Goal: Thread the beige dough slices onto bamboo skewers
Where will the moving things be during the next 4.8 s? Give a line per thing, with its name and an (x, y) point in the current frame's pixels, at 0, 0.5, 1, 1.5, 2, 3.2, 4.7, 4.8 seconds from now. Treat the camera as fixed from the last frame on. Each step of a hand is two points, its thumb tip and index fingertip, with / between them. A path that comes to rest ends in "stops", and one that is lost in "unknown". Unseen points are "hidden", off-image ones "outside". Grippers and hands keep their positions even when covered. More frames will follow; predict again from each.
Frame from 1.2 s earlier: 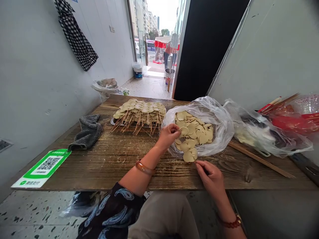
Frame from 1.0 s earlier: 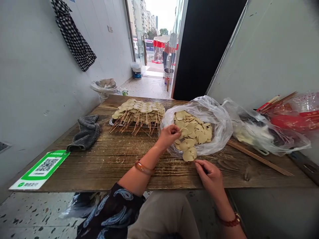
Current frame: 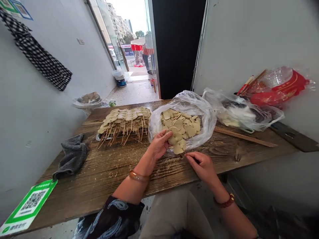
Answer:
bamboo skewer loaded with dough slices: (178, 145) (182, 144) (188, 147) (199, 141) (198, 140) (183, 153) stops
beige dough slice: (173, 133) (178, 137) (187, 137) hidden hidden hidden hidden hidden
left hand: (173, 133)/(175, 131) (179, 135)/(178, 133) (191, 137)/(189, 135) (174, 126)/(174, 125) (173, 128)/(173, 128) (166, 131)/(165, 130) (166, 132)/(165, 133) (167, 133)/(166, 133)
right hand: (188, 156)/(184, 157) (190, 154)/(185, 156) (195, 154)/(190, 155) (206, 150)/(200, 149) (205, 150)/(199, 149) (193, 164)/(190, 165) stops

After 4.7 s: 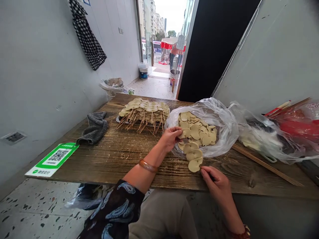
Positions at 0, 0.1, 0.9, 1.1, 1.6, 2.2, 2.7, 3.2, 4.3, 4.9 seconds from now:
bamboo skewer loaded with dough slices: (193, 156) (193, 156) (196, 153) (197, 152) (196, 153) (197, 150) (198, 146) (192, 142) (142, 97) (131, 106)
beige dough slice: (183, 133) (184, 133) (192, 135) (193, 134) (194, 136) (193, 136) (196, 134) (189, 134) hidden hidden
left hand: (185, 131)/(182, 131) (186, 132)/(183, 132) (191, 136)/(187, 136) (190, 134)/(189, 134) (194, 138)/(194, 140) (195, 138)/(195, 140) (194, 136)/(198, 141) (193, 140)/(194, 135) unknown
right hand: (203, 171)/(198, 169) (203, 171)/(199, 169) (204, 168)/(199, 167) (205, 168)/(201, 166) (204, 168)/(200, 167) (204, 165)/(199, 164) (204, 162)/(198, 160) (198, 157)/(193, 157) (152, 112)/(154, 116) (132, 113)/(134, 119)

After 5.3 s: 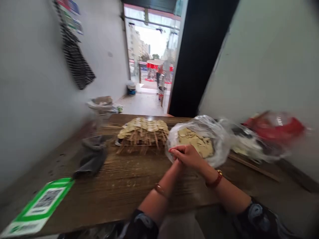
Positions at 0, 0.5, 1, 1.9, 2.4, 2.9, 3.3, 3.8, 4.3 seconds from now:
large bundle of bamboo skewers: (254, 168) (257, 162) (256, 166) (255, 184) (263, 193) (265, 179) (263, 172) stops
small bunch of bamboo skewers: hidden hidden hidden hidden hidden (217, 164) (197, 155) (215, 168) (220, 171)
right hand: (171, 151)/(170, 156) (242, 157)/(239, 154) (241, 163)/(240, 160) (231, 170)/(228, 170) (237, 179)/(235, 181) (247, 171)/(246, 172) (238, 161)/(237, 155) (242, 173)/(236, 161) (222, 172)/(217, 171)

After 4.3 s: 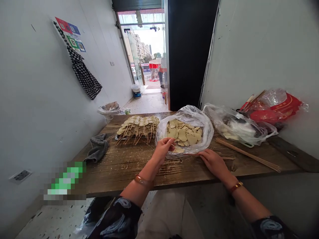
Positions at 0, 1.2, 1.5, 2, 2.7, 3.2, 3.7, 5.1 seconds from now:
single bamboo skewer: hidden hidden hidden hidden hidden hidden (202, 160) (182, 153)
left hand: (174, 139)/(175, 141) (175, 123)/(176, 119) (179, 125)/(182, 120) (174, 138)/(176, 134) (173, 142)/(175, 141) (173, 147)/(176, 146) (175, 149)/(177, 151) (174, 142)/(174, 143)
right hand: (201, 155)/(198, 155) (204, 152)/(198, 150) (204, 152)/(199, 151) (204, 153)/(200, 153) (204, 155)/(199, 152) (203, 154)/(201, 152) (198, 160)/(197, 160) (184, 159)/(182, 158)

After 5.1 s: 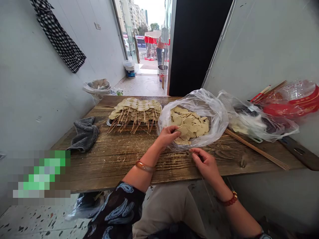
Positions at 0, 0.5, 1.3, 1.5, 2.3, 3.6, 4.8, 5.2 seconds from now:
beige dough slice: (181, 131) (183, 131) (184, 132) (185, 133) (186, 135) (188, 135) (188, 135) (191, 138)
left hand: (182, 133)/(181, 134) (184, 132)/(183, 131) (185, 134)/(184, 134) (185, 135)/(185, 135) (186, 134)/(184, 134) (188, 136)/(186, 135) (191, 136)/(187, 141) (193, 137)/(187, 145)

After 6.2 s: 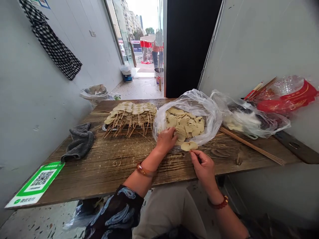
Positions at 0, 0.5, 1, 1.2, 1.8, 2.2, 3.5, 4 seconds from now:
single bamboo skewer: (189, 147) (187, 147) (183, 150) stops
beige dough slice: (189, 146) (187, 147) (183, 150) stops
beige dough slice: hidden (171, 124) (171, 126) (172, 126) (172, 126) (174, 128) (176, 130) (180, 133)
left hand: (175, 137)/(177, 133) (175, 132)/(174, 132) (170, 127)/(169, 125) (171, 128)/(169, 125) (172, 130)/(172, 128) (175, 132)/(173, 129) (175, 131)/(174, 131) (179, 136)/(176, 135)
right hand: (192, 154)/(189, 153) (191, 155)/(188, 155) (187, 157)/(185, 158) stops

